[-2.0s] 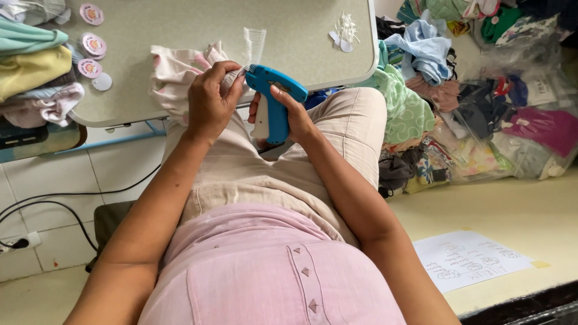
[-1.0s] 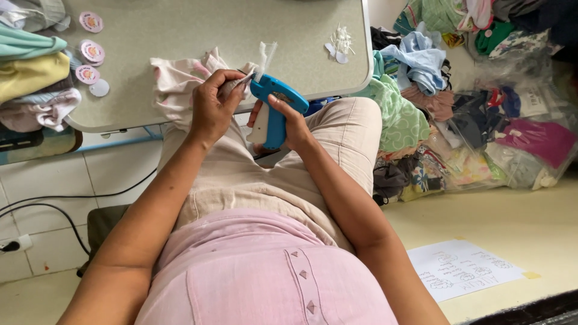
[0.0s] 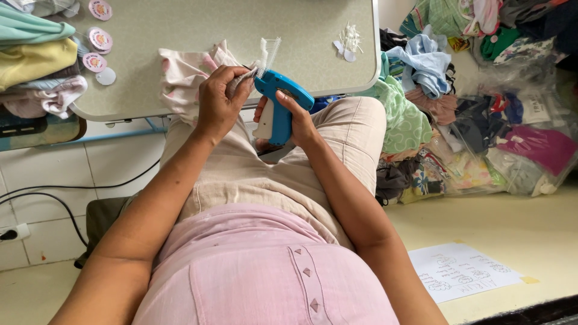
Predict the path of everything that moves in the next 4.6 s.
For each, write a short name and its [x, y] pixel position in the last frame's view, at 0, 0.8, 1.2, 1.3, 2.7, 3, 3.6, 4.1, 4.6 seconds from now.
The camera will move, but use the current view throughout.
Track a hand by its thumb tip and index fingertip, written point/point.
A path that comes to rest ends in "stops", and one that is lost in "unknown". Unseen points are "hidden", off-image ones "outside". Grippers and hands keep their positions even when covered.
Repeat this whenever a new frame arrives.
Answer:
blue tagging gun: [282, 100] [283, 103] [286, 102] [287, 103] [276, 100] [283, 101] [295, 87] [296, 88] [292, 89]
cream garment with pink spots: [191, 79] [194, 79] [195, 79] [195, 79] [194, 72] [217, 73] [210, 79] stops
left hand: [250, 78]/[251, 74] [252, 85]/[254, 78] [259, 84]/[261, 78] [259, 84]/[261, 78] [240, 71]/[244, 71] [202, 64]/[202, 59] [262, 103]/[262, 98] [259, 103]/[257, 97] [254, 96]/[253, 93]
right hand: [280, 90]/[258, 103] [273, 99]/[262, 107] [278, 97]/[267, 108] [280, 98]/[267, 107] [268, 98]/[258, 106] [274, 95]/[266, 106] [279, 88]/[277, 86] [279, 88]/[277, 83] [266, 99]/[271, 90]

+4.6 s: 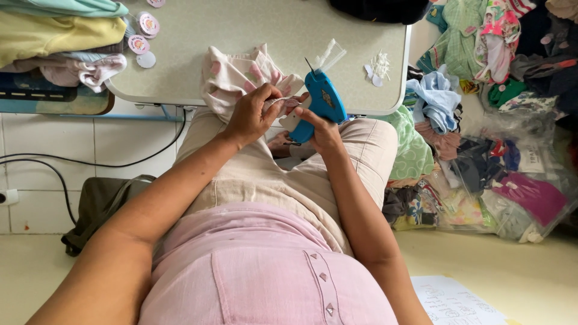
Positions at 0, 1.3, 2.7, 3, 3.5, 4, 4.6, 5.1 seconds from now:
blue tagging gun: [321, 102] [367, 95] outside outside outside outside outside outside
cream garment with pink spots: [241, 79] [352, 65] outside outside outside stops
left hand: [282, 103]/[282, 99] [341, 8]/[354, 22] outside outside outside [294, 3]/[294, 1] [287, 10]/[280, 1] [299, 3]/outside
right hand: [295, 107]/[300, 100] [349, 117]/[339, 95] outside outside outside outside outside [363, 0]/outside

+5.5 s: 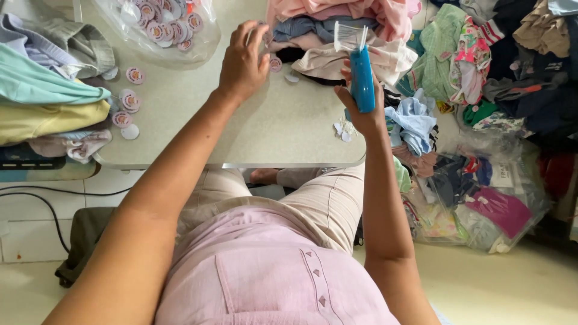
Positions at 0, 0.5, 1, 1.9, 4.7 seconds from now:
blue tagging gun: [362, 79] [389, 58] [371, 29] outside outside
peach-pink garment: [339, 7] outside outside outside outside
blue garment: [309, 28] [309, 28] [309, 28] [309, 28] outside
bunch of round pink tags: [272, 60] hidden hidden hidden outside
left hand: [265, 52]/[266, 28] [305, 18]/outside outside [270, 33]/[270, 27] outside
right hand: [337, 85]/[344, 69] [361, 64]/[368, 41] [343, 35]/[352, 25] outside outside

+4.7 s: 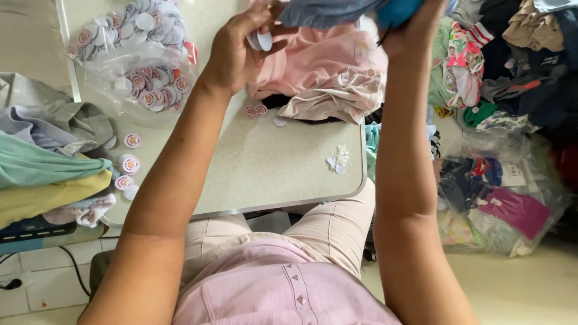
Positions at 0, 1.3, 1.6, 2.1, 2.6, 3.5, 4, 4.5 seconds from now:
blue tagging gun: [397, 13] [404, 6] [354, 55] [372, 82] [313, 140] [300, 161] stops
blue garment: [325, 11] [312, 12] [300, 39] [296, 53] stops
pink ribbed garment: hidden [261, 10] [272, 21] [260, 44] stops
bunch of round pink tags: [260, 40] [250, 51] [238, 96] [239, 95] [240, 93] [237, 92] [239, 95] [240, 85]
left hand: [266, 10]/[277, 23] [252, 27]/[267, 30] [241, 86]/[245, 92] [250, 96]/[246, 97] [256, 93]/[251, 93] [237, 91]/[234, 86] [235, 92]/[239, 85] [237, 83]/[243, 72]
right hand: outside outside [344, 38]/[344, 45] [366, 66]/[362, 65] [295, 139]/[299, 136] [287, 162]/[286, 163] [293, 170]/[286, 166] [293, 170]/[286, 167]

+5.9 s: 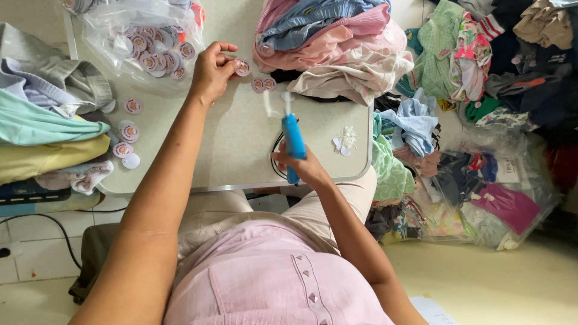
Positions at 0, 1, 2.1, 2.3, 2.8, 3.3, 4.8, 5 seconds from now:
blue tagging gun: [293, 144] [253, 157] stops
bunch of round pink tags: [242, 68] [245, 62] [255, 65] [249, 64] [246, 64] [245, 64] [250, 68] [250, 68]
left hand: [238, 61]/[238, 52] [240, 59]/[243, 55] [252, 64]/[254, 60] [246, 62]/[248, 57] [242, 62]/[246, 60] [243, 61]/[246, 58] [247, 67]/[248, 62] [246, 65]/[248, 60]
right hand: [273, 156]/[282, 154] [268, 67]/[270, 64] [260, 72]/[270, 83] [265, 77]/[269, 81] [265, 87]/[267, 87] [268, 86]/[272, 85] [268, 78]/[263, 73] [270, 84]/[271, 91]

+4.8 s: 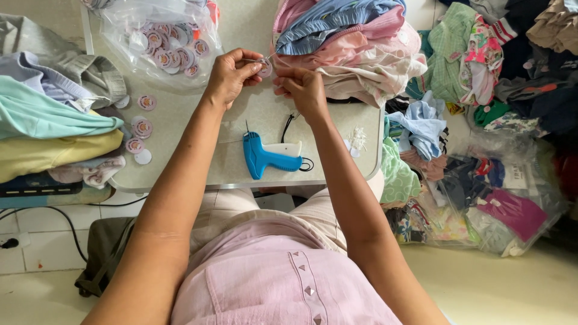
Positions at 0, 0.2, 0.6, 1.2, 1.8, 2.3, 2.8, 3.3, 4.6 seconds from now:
bunch of round pink tags: [264, 67] [263, 67] [268, 71] [269, 75] [264, 77] [263, 75] [265, 75] [272, 78] [272, 80]
left hand: [261, 65]/[262, 60] [260, 64]/[262, 59] [263, 70]/[264, 64] [265, 71]/[265, 68] [264, 70]/[266, 65] [262, 68]/[266, 64] [264, 68]/[268, 66] stops
right hand: [281, 78]/[277, 72] [283, 83]/[283, 90] [274, 80]/[272, 87] [275, 87]/[269, 88] [271, 94]/[273, 69] [289, 101]/[288, 97] [300, 91]/[300, 90] [287, 83]/[282, 87] [280, 79]/[280, 76]

